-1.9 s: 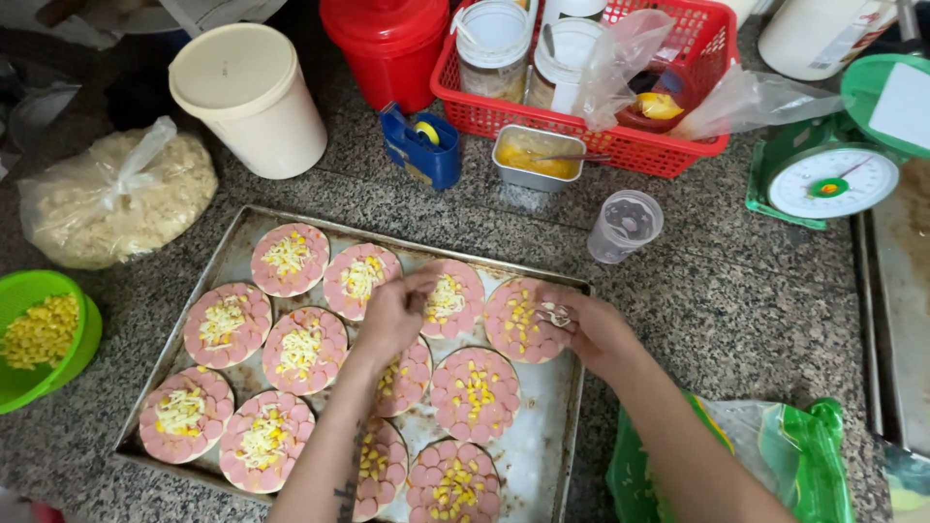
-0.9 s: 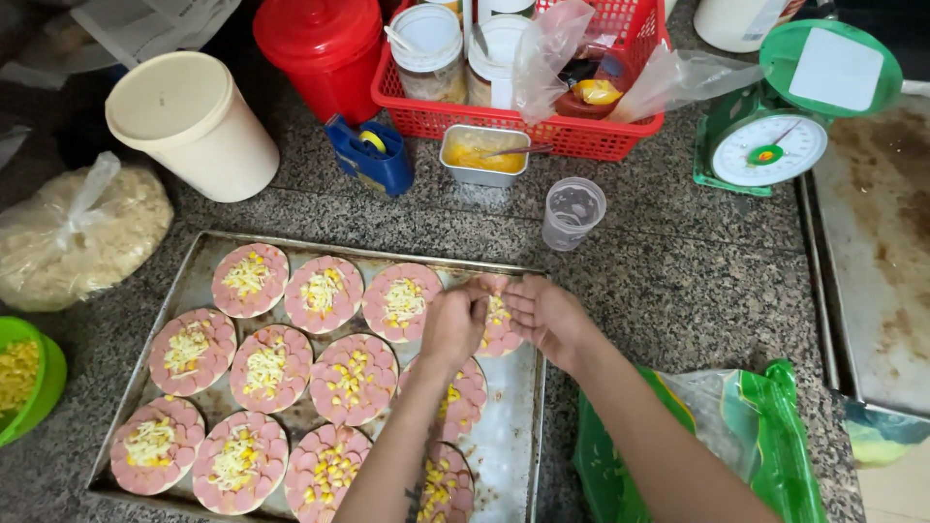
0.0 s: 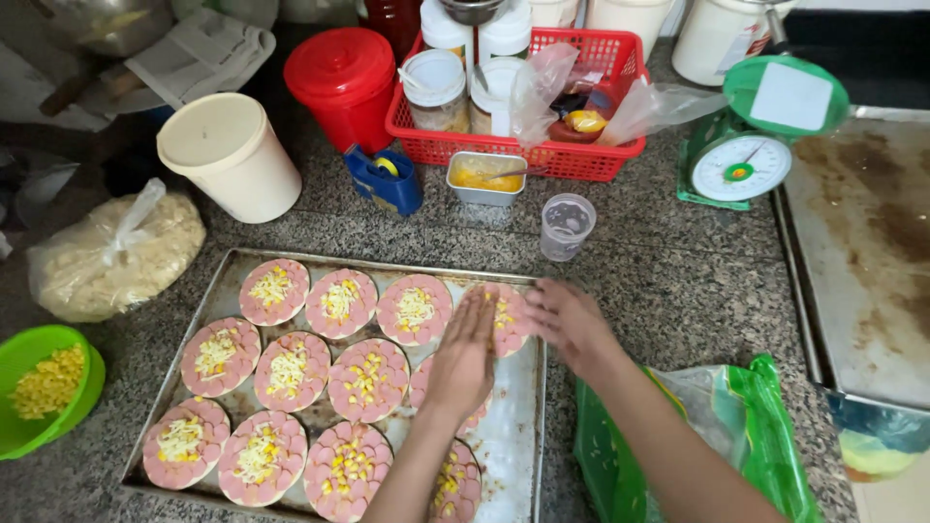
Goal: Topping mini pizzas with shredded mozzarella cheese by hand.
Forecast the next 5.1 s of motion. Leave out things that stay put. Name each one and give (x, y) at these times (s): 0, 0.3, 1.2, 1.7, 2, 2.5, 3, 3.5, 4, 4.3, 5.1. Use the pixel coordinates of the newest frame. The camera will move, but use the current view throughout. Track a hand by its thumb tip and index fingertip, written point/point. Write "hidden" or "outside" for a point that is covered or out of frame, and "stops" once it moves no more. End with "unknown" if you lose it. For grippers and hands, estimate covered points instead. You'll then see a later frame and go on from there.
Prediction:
pinch of shredded mozzarella: hidden hidden hidden (642, 474) (606, 455) (507, 357) (490, 315) stops
left hand: (481, 351)/(494, 298) (500, 398)/(512, 347) (651, 458)/(645, 449) (643, 475)/(653, 483) (614, 455)/(621, 449) (520, 358)/(529, 342) (483, 321)/(490, 310) (482, 315)/(490, 303) (483, 315)/(490, 308) (472, 307)/(479, 304) (471, 314)/(477, 311)
right hand: (543, 285)/(530, 292) (555, 409)/(590, 345) (671, 468)/(685, 405) (657, 462)/(671, 409) (660, 469)/(668, 417) (523, 347)/(515, 334) (492, 315)/(490, 306) (493, 318)/(491, 304) (497, 320)/(491, 309) (496, 323)/(492, 315) (507, 310)/(501, 302)

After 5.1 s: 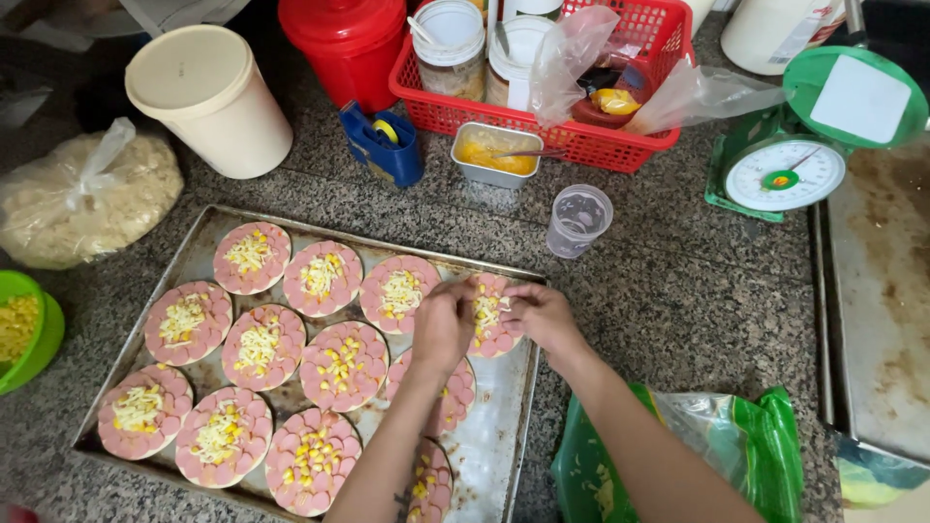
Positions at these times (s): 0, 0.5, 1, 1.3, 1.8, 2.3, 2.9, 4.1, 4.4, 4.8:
left hand: (470, 305)/(477, 303) (471, 312)/(489, 299) (478, 302)/(485, 296) (465, 305)/(478, 294) (473, 325)/(489, 309) (480, 337)/(490, 310) (465, 331)/(459, 302) (472, 359)/(483, 341) (571, 456)/(584, 445) (628, 495)/(627, 472)
right hand: (510, 304)/(504, 293) (502, 304)/(500, 293) (496, 305)/(497, 291) (502, 310)/(496, 296) (511, 296)/(498, 285) (518, 278)/(506, 272) (525, 273)/(502, 278) (573, 357)/(586, 336) (636, 485)/(662, 403) (674, 504)/(674, 448)

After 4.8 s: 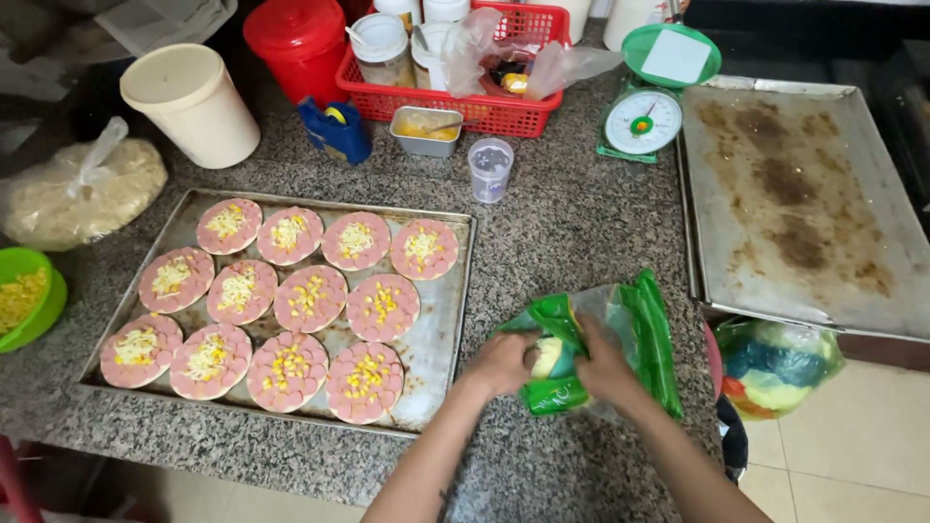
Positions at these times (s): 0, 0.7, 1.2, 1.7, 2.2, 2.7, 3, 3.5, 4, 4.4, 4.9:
pinch of shredded mozzarella: hidden hidden hidden hidden hidden (483, 301) (422, 255) (424, 242) stops
left hand: (533, 352)/(536, 343) (532, 376)/(531, 356) (536, 378)/(533, 344) (514, 361)/(519, 347) (502, 360)/(508, 356) (483, 307)/(489, 296) (435, 260)/(439, 254) (416, 234)/(421, 230) (412, 232)/(422, 227) (403, 229)/(413, 225) (407, 230)/(411, 228)
right hand: (576, 365)/(574, 324) (536, 363)/(563, 315) (539, 346)/(567, 316) (537, 342)/(565, 314) (535, 342)/(563, 312) (494, 265)/(498, 257) (424, 224)/(423, 246) (432, 241)/(428, 238) (431, 238)/(430, 237) stops

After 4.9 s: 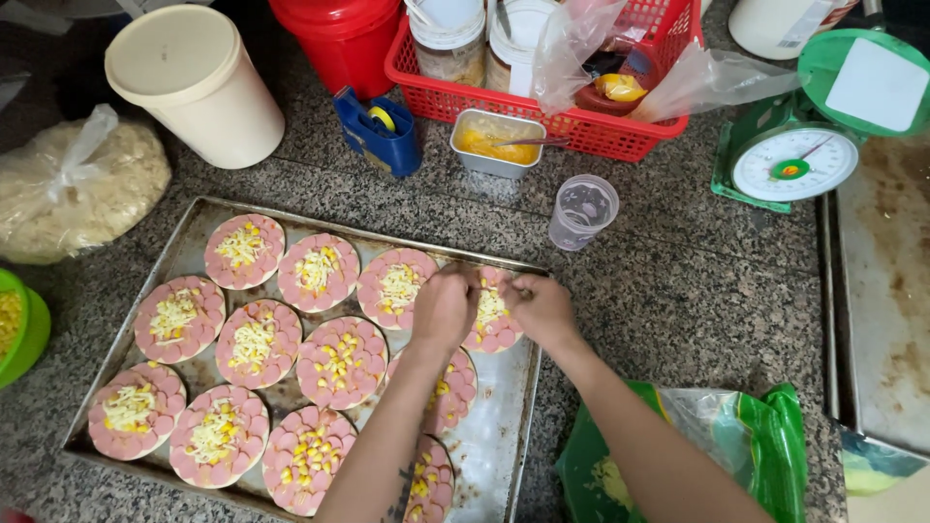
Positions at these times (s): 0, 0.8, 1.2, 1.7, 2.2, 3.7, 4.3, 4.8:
pinch of shredded mozzarella: (493, 301) (530, 295) (540, 302) (508, 335) (426, 386) hidden (431, 377) (431, 377)
left hand: (473, 291)/(477, 288) (462, 294)/(474, 291) (483, 314)/(492, 299) (458, 339)/(467, 326) (429, 411)/(434, 398) (423, 419)/(428, 373) (477, 479)/(481, 433) (663, 520)/(657, 472)
right hand: (499, 298)/(503, 289) (531, 272)/(517, 279) (537, 283)/(528, 288) (511, 311)/(496, 314) (439, 385)/(435, 368) (467, 350)/(442, 355) (571, 469)/(604, 389) (697, 487)/(688, 422)

